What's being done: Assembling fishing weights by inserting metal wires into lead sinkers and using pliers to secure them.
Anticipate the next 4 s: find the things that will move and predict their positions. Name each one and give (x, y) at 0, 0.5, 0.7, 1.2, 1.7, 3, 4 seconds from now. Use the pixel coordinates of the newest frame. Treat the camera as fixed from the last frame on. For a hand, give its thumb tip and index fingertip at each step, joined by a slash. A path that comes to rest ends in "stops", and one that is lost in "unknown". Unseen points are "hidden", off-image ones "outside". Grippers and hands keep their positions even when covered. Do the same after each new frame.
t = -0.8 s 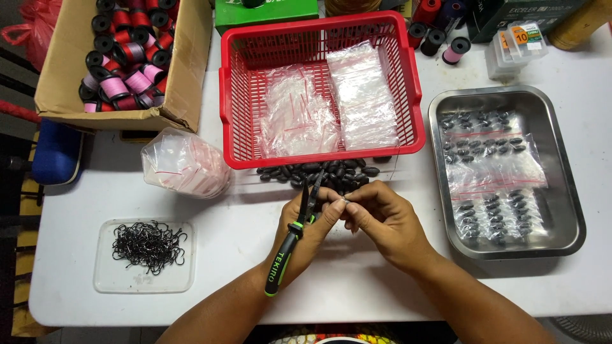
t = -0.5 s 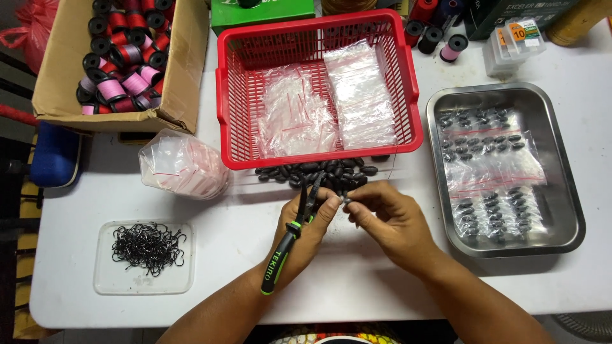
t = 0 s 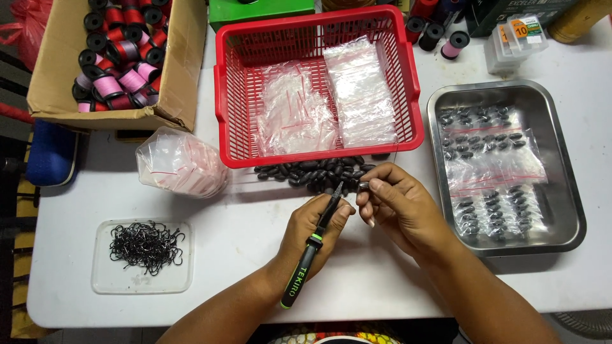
black and green Tekiro pliers: (314, 242) (315, 243) (316, 246) (320, 246) (318, 245) (299, 238) (314, 243)
small lead sinker with wire: (363, 187) (349, 196) (347, 204) hidden hidden (342, 201) (348, 202)
left hand: (347, 206)/(352, 214) (348, 210)/(351, 225) (351, 210)/(350, 228) (350, 221)/(345, 234) (351, 223)/(344, 236) (355, 206)/(350, 203) (349, 203)/(354, 222)
right hand: (371, 183)/(363, 179) (354, 200)/(347, 192) (346, 206)/(338, 197) (352, 220)/(349, 210) (353, 219)/(354, 210) (354, 197)/(345, 199) (353, 205)/(347, 196)

